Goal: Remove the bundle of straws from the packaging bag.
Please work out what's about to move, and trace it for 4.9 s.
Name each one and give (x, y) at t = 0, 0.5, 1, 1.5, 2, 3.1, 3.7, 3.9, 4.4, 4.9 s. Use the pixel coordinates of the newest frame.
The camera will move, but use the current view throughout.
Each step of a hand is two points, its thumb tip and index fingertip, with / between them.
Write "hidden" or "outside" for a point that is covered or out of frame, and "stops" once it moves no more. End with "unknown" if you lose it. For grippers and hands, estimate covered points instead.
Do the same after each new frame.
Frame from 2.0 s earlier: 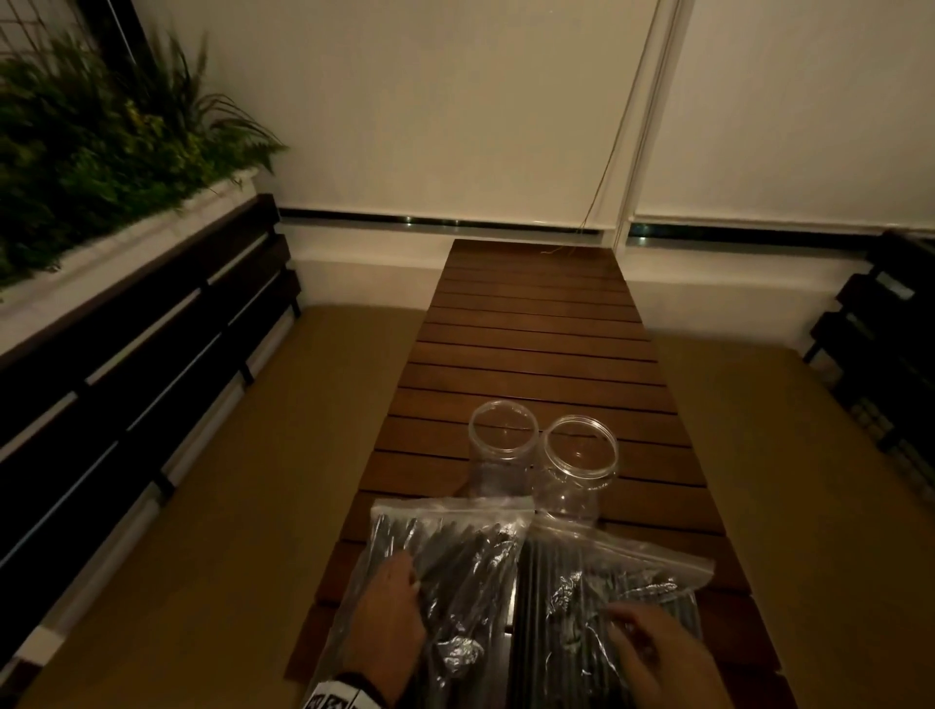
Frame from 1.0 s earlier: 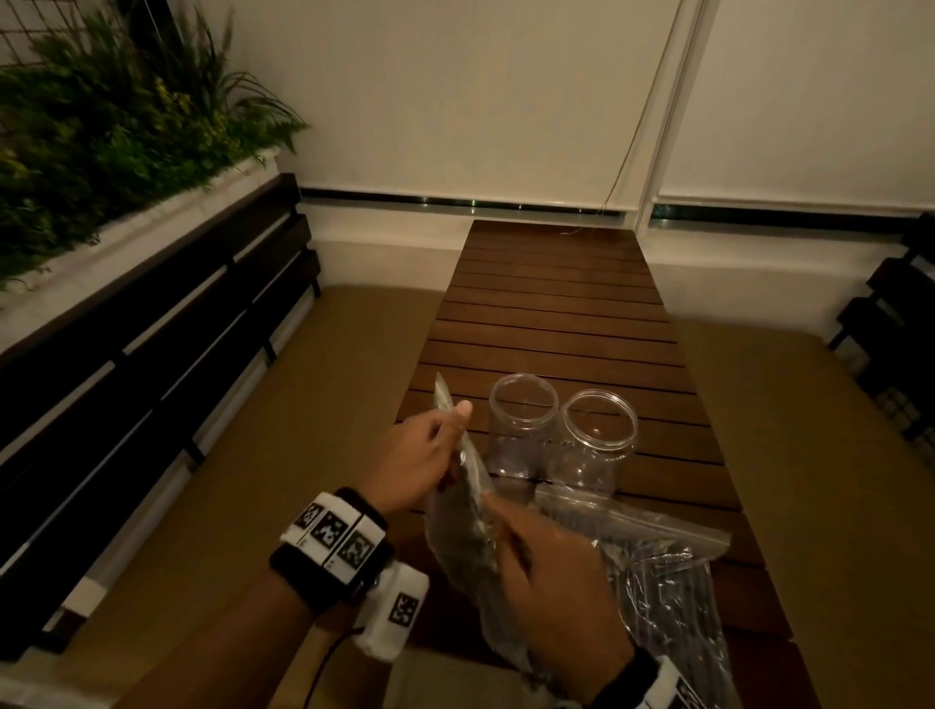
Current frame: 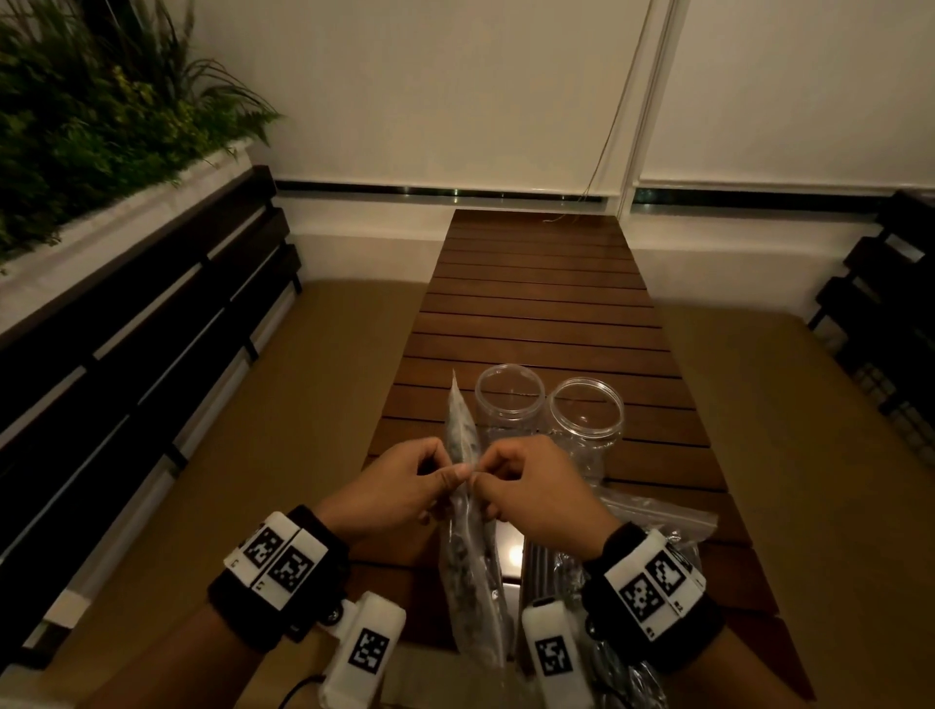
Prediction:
clear plastic zip bag: (472, 548) (484, 531) (502, 532) (477, 497) (476, 485) (480, 523) (476, 530) (482, 535) (487, 538) (497, 549)
bundle of wrapped black straws: (472, 558) (483, 501) (500, 507) (468, 485) (472, 462) (471, 467) (469, 462) (480, 462) (490, 466) (494, 472)
left hand: (470, 465)/(457, 480) (423, 472)/(411, 486) (452, 475)/(457, 485) (449, 521)/(443, 459) (472, 531)/(472, 495) (488, 537)/(485, 529) (436, 415)/(432, 366) (467, 441)/(478, 422) (482, 472)/(496, 437) (481, 543)/(491, 427)
right hand: (470, 476)/(472, 487) (550, 452)/(547, 462) (462, 617)/(519, 496) (506, 534)/(487, 489) (511, 510)/(504, 490) (482, 521)/(544, 406) (477, 511)/(500, 414) (477, 513)/(495, 411) (484, 500)/(491, 431) (495, 491)/(503, 437)

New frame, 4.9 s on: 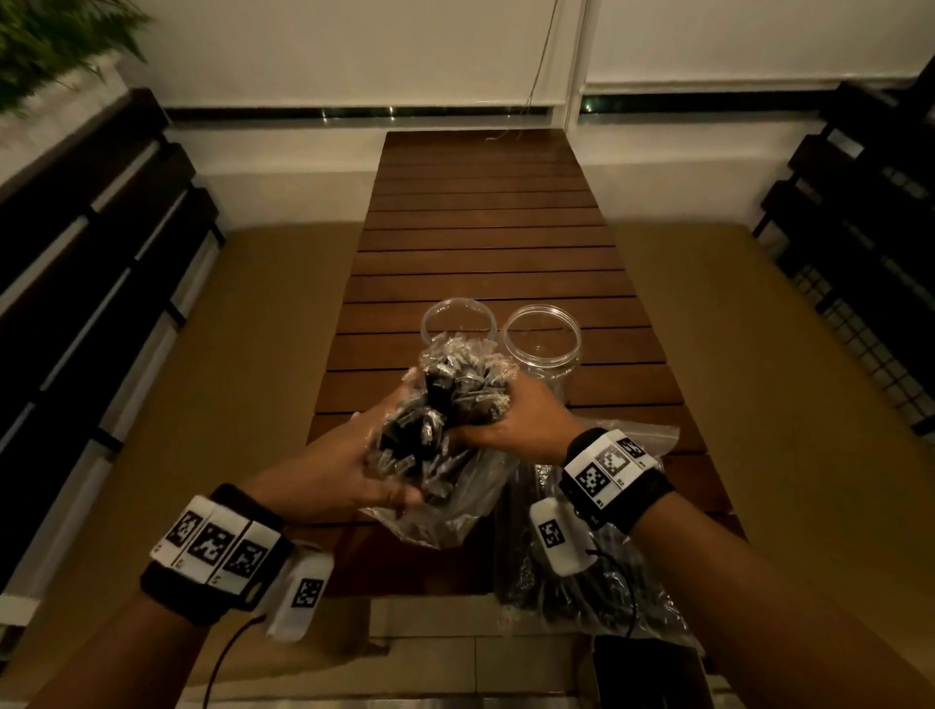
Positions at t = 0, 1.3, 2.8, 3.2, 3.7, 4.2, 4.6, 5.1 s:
clear plastic zip bag: (443, 509) (417, 525) stops
bundle of wrapped black straws: (444, 417) (438, 406) (436, 425) (428, 423) (425, 421) (439, 424) (439, 407) (442, 408)
left hand: (435, 495)/(433, 368) (454, 422)/(439, 342) (444, 469)/(440, 427) (435, 483)/(427, 440) (432, 475)/(428, 446) (442, 494)/(442, 425) (446, 442)/(408, 336) (445, 442)/(420, 366)
right hand: (449, 436)/(453, 377) (432, 448)/(433, 353) (457, 452)/(452, 424) (459, 469)/(456, 406) (430, 521)/(442, 430) (441, 468)/(435, 434) (436, 464)/(432, 411) (450, 439)/(450, 380)

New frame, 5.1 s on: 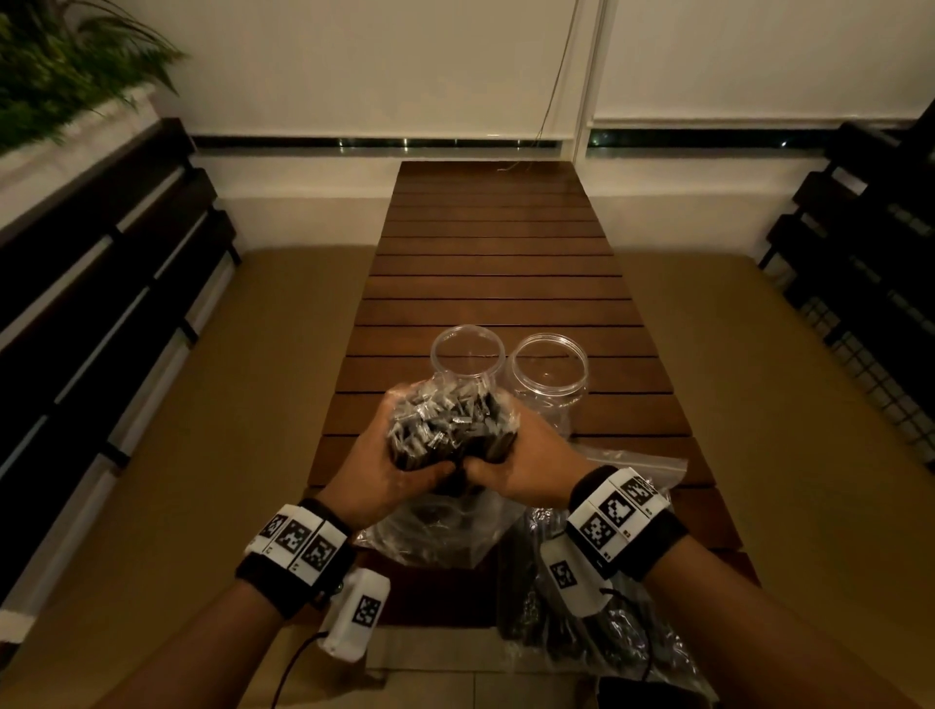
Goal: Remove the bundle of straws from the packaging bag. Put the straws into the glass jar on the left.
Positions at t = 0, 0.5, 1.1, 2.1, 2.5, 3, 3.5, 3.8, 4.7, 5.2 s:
bundle of wrapped black straws: (450, 436) (423, 435) (397, 436) (378, 437) (367, 436) (367, 437) (371, 438) (377, 437) (392, 438) (393, 441)
handful of wrapped black straws: hidden (489, 414) (478, 400) (554, 256) (538, 250) (491, 291) (462, 334) stops
left hand: (452, 469)/(430, 392) (431, 465)/(412, 405) (413, 468)/(400, 413) (397, 464)/(379, 411) (382, 466)/(374, 415) (382, 468)/(372, 414) (388, 464)/(367, 411) (391, 463)/(373, 410) (410, 462)/(400, 417) (398, 454)/(401, 419)
right hand: (457, 467)/(458, 408) (458, 439)/(460, 433) (440, 417)/(437, 418) (550, 204)/(557, 186) (536, 198)/(543, 187) (473, 268)/(473, 260) (449, 334)/(477, 294) (480, 332)/(526, 284) (403, 473)/(400, 395) (416, 444)/(409, 406)

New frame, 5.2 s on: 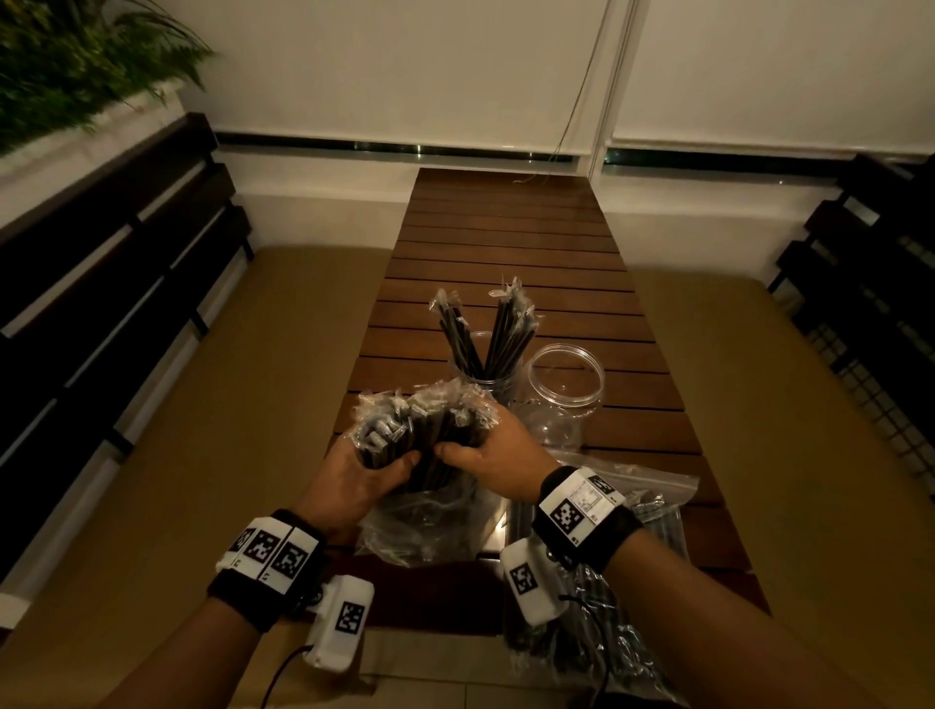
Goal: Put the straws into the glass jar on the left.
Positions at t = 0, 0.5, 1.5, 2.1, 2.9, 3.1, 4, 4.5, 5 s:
bundle of wrapped black straws: (413, 441) (396, 442) (397, 443) (392, 441) stops
handful of wrapped black straws: (462, 427) (463, 428) (465, 429) (462, 427) (494, 364) (490, 364) (498, 334) (575, 206) (510, 280)
right hand: (436, 446)/(430, 408) (433, 450)/(433, 411) (438, 446)/(434, 418) (432, 441)/(434, 430) (483, 312)/(485, 298) (477, 309)/(475, 296) (489, 270)/(490, 262) (591, 106)/(596, 107) (495, 226)/(507, 217)

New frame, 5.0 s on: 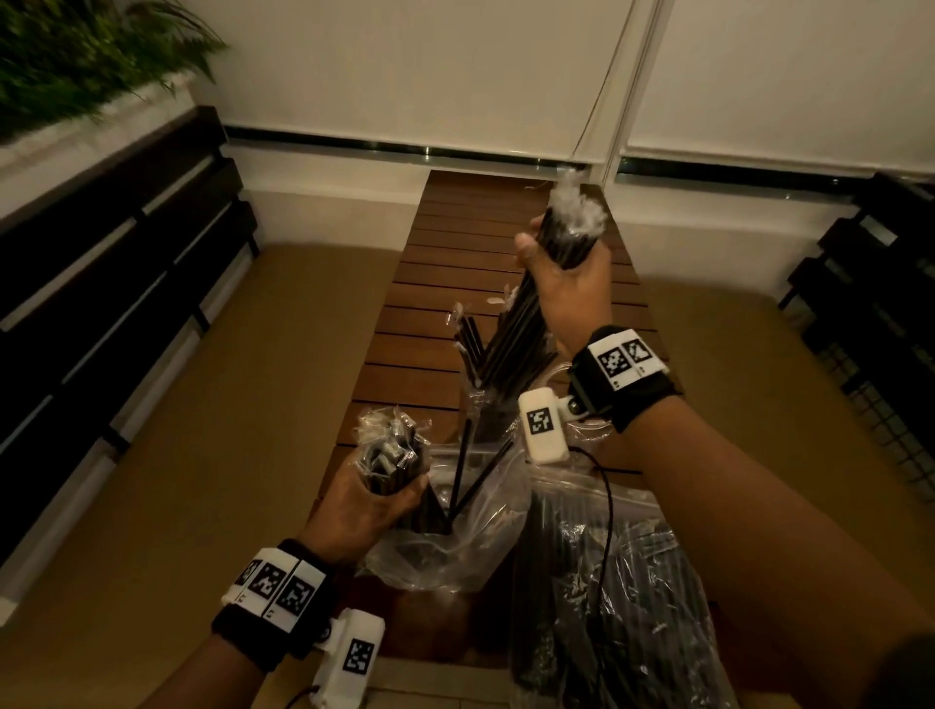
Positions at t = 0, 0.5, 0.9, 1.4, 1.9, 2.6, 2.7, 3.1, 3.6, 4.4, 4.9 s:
bundle of wrapped black straws: (394, 460) (393, 462) (393, 463) (392, 463) (402, 471) (413, 482) (412, 482) (403, 480) (389, 472) (394, 475) (396, 475)
handful of wrapped black straws: (533, 300) (498, 323) (497, 349) (497, 349) hidden hidden hidden hidden hidden hidden hidden
handful of wrapped black straws: hidden hidden hidden hidden hidden hidden hidden (440, 467) (459, 463) (539, 353) (579, 281)
left hand: (424, 478)/(417, 449) (425, 480)/(421, 452) (425, 481)/(418, 452) (424, 481)/(420, 457) (428, 479)/(426, 448) (432, 481)/(419, 433) (430, 483)/(421, 428) (422, 472)/(420, 439) (415, 467)/(421, 450) (417, 468)/(424, 460) (425, 472)/(424, 460)
right hand: (518, 242)/(531, 232) (463, 308)/(480, 291) (469, 295)/(488, 248) (516, 369)/(518, 383) (430, 455)/(417, 431) (419, 486)/(419, 427) (422, 486)/(420, 427) (426, 482)/(426, 455) (436, 465)/(434, 458) (542, 288)/(535, 281) (562, 219)/(567, 212)

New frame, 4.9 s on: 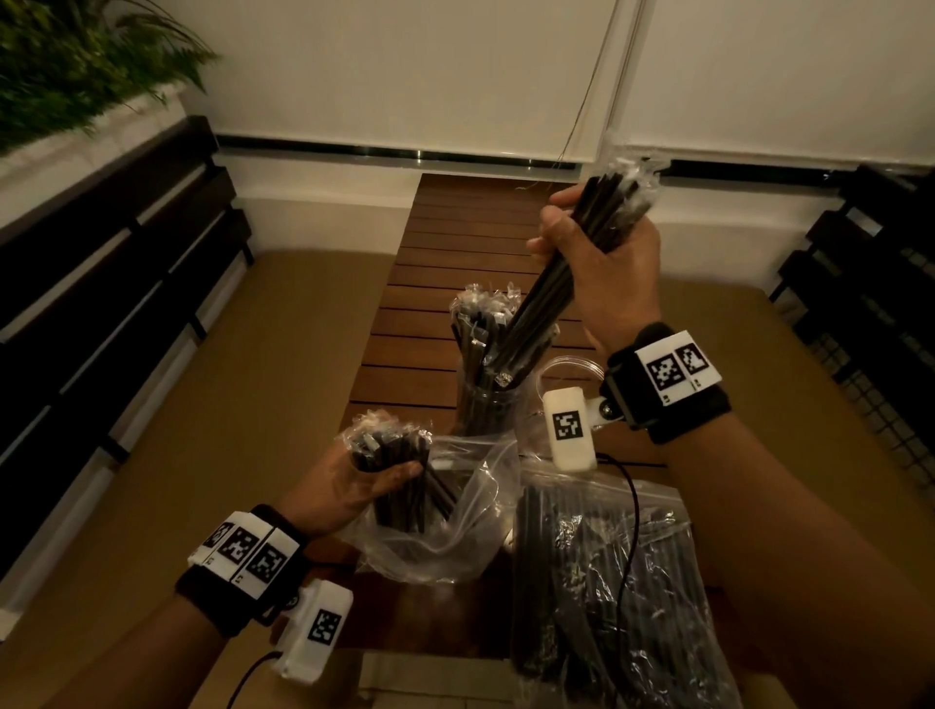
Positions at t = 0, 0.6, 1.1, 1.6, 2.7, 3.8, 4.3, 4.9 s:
bundle of wrapped black straws: (394, 468) (394, 468) (393, 468) (390, 466) (412, 464) (468, 456) (599, 327) (608, 294)
handful of wrapped black straws: (567, 273) (516, 315) (508, 326) (497, 343) hidden hidden hidden hidden
left hand: (422, 464)/(421, 453) (418, 462)/(420, 453) (424, 458)/(424, 447) (421, 462)/(422, 454) (434, 459)/(441, 422) (392, 400)/(399, 394) (453, 386)/(451, 366) (489, 385)/(501, 352)
right hand: (548, 214)/(552, 207) (487, 282)/(487, 282) (480, 285)/(525, 229) (481, 321)/(510, 265) (387, 509)/(397, 434) (435, 451)/(440, 442) (579, 285)/(594, 263) (598, 244)/(607, 233)

